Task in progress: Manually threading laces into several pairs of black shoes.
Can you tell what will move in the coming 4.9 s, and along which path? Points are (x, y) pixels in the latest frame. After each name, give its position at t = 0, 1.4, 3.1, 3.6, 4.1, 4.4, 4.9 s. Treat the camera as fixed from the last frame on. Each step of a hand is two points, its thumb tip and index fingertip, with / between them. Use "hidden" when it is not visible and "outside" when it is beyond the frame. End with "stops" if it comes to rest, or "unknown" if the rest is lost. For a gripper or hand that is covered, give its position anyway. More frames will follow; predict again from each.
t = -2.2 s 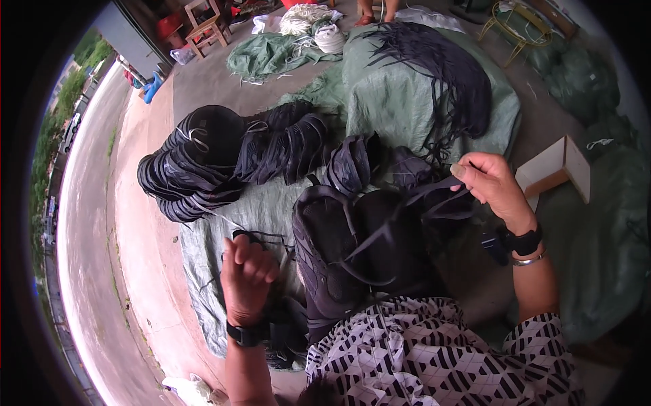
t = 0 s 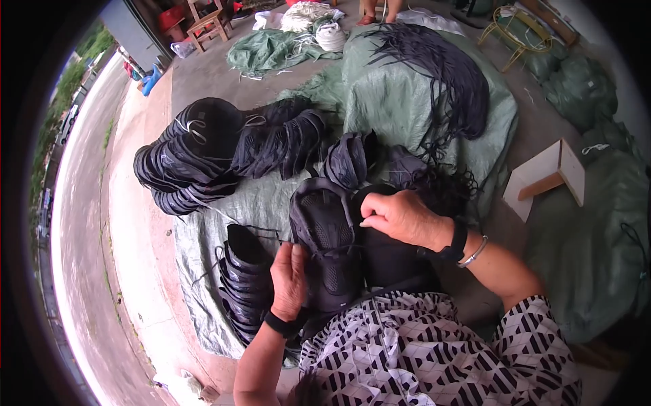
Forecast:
black mesh shoe upper: (325, 244) (326, 245) (341, 252) (343, 254) (340, 253) (342, 254) (328, 243)
black flat shoelace: (331, 250) (330, 253) (354, 244) (357, 240) (354, 240) (328, 251) (311, 244)
left hand: (297, 247)/(299, 258) (303, 254)/(309, 263) (340, 222)/(336, 218) (354, 234)/(349, 233) (342, 232)/(338, 225) (316, 221)/(311, 215) (118, 271)/(120, 263)
right hand: (367, 218)/(370, 210) (358, 251)/(362, 247) (369, 247)/(361, 240) (368, 246)/(366, 238) (365, 246)/(366, 237) (332, 264)/(328, 258) (547, 133)/(544, 136)

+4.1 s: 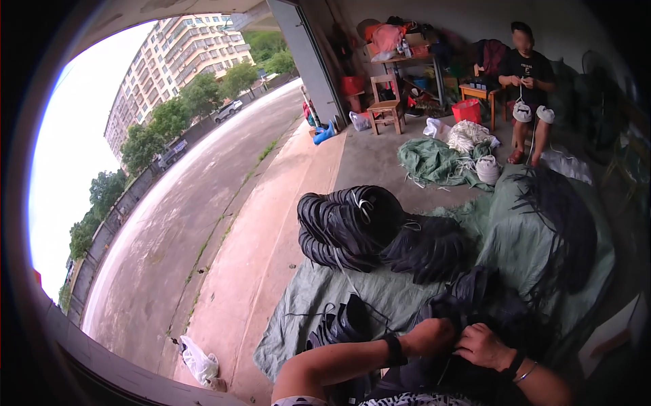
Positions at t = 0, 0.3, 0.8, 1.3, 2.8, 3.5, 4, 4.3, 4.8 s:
black mesh shoe upper: (435, 353) (438, 353) (433, 342) stops
black flat shoelace: (453, 347) (434, 346) (427, 335) (436, 344) (452, 341) (434, 343) (432, 342) (430, 339) (429, 336)
left hand: (448, 338)/(447, 332) (438, 322)/(437, 317) (242, 258)/(248, 255) (387, 327)/(392, 326) (426, 348)/(415, 337) (415, 340)/(408, 335) (411, 330)/(409, 329) (399, 309)/(401, 305) (390, 305)/(392, 304)
right hand: (458, 354)/(462, 348) (430, 356)/(429, 351) (627, 290)/(625, 293) (515, 325)/(510, 328) (504, 318)/(501, 321) (446, 360)/(448, 357) (444, 359)/(448, 356) (456, 360)/(458, 351) (457, 343)/(458, 338)

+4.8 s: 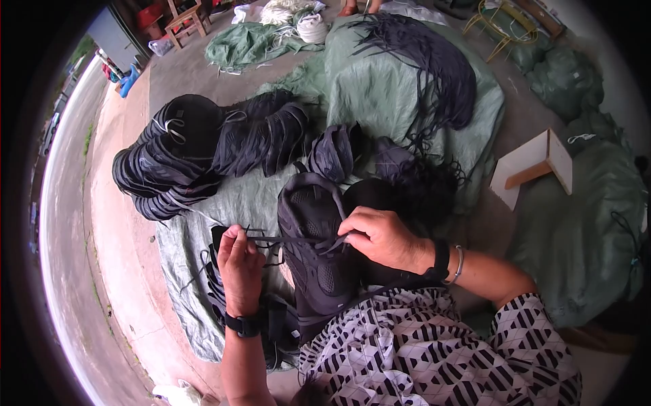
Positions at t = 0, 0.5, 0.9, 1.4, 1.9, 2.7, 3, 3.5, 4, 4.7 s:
black flat shoelace: (307, 243) (290, 240) (305, 247) (315, 252) (309, 255) (319, 254) (321, 252) (330, 252) (332, 250) (334, 246)
left hand: (239, 231)/(240, 227) (178, 228)/(179, 225) (206, 249)/(209, 248) (218, 292)/(218, 295) (219, 269)/(213, 254) (303, 262)/(303, 269) (304, 260)/(304, 268) (308, 259)/(308, 264) (312, 256)/(315, 263) (315, 256)/(321, 264)
right hand: (349, 235)/(345, 228) (347, 223)/(346, 234) (378, 236)/(381, 234) (397, 218)/(390, 217) (352, 237)/(356, 233) (351, 235)/(355, 233) (349, 233)/(350, 230) (354, 246)/(354, 233) (349, 233)/(356, 227) (325, 207)/(318, 208)

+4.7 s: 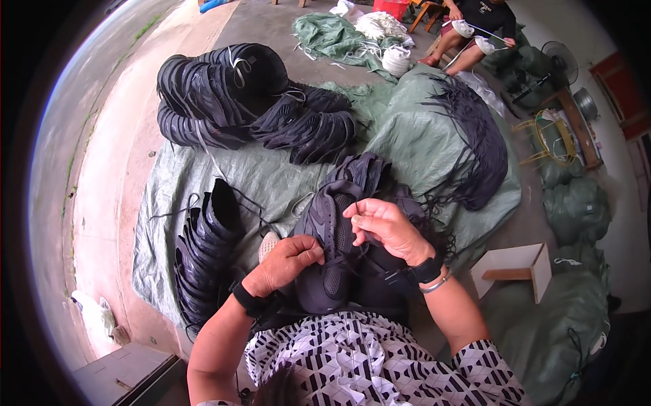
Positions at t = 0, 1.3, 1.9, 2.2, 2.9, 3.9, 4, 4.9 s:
black mesh shoe upper: (328, 249) (324, 240) (326, 249) (323, 250) (337, 265) (333, 242) stops
black flat shoelace: (342, 254) (338, 228) (335, 240) (344, 233) (412, 226) (339, 243) (335, 246) (341, 241)
left hand: (320, 254)/(319, 264) (312, 240)/(330, 223) (322, 252)/(337, 235) (325, 251)/(331, 234) (364, 246)/(361, 228) (255, 210)/(265, 219) (279, 229)/(287, 231) (307, 230)/(308, 226)
right hand: (355, 216)/(345, 215) (350, 223)/(345, 221) (331, 250)/(331, 251) (353, 227)/(355, 223) (486, 192)/(480, 186) (455, 226)/(448, 222) (438, 227)/(430, 226) (384, 238)/(376, 239)

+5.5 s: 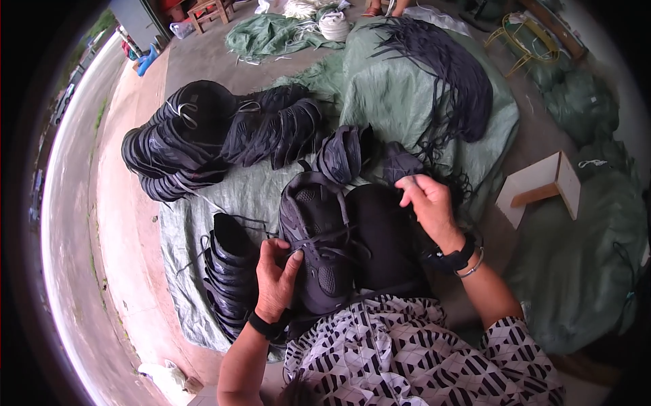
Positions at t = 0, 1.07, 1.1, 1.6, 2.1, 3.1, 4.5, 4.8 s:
black flat shoelace: (325, 240) (297, 235) (297, 235) (302, 237) (313, 239) (313, 237) (320, 243) (324, 243)
left hand: (298, 255)/(283, 245) (171, 219)/(174, 216) (173, 220)/(176, 215) (188, 232)/(191, 229) (287, 249)/(279, 244) (249, 227)/(247, 220) (275, 240)/(276, 233) (298, 251)/(299, 261)
right hand: (396, 189)/(393, 198) (362, 230)/(360, 223) (366, 221)/(365, 213) (369, 239)/(373, 236) (348, 248)/(346, 242) (364, 241)/(364, 237) (355, 237)/(362, 239) (354, 233)/(362, 236)

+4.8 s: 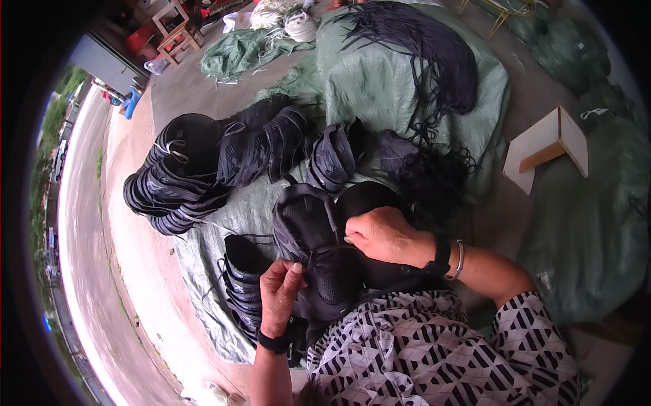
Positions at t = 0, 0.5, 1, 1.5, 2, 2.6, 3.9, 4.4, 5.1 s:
black flat shoelace: (321, 252) (320, 249) (315, 243) (314, 245) (311, 240) (320, 236) (334, 223) (331, 232) (312, 240)
left hand: (297, 265)/(301, 273) (295, 254)/(301, 264) (295, 245)/(288, 239) (305, 260)/(296, 254) (302, 229)/(301, 228) (296, 236)/(296, 231) (311, 244)/(316, 236) (318, 239)/(319, 234) (297, 238)/(291, 231)
right hand: (350, 237)/(358, 238) (356, 240)/(354, 238) (346, 230)/(348, 228) (343, 238)/(340, 234) (330, 240)/(329, 235) (326, 208)/(323, 212) (338, 195)/(332, 194) (326, 208)/(324, 208) (327, 227)/(327, 226)

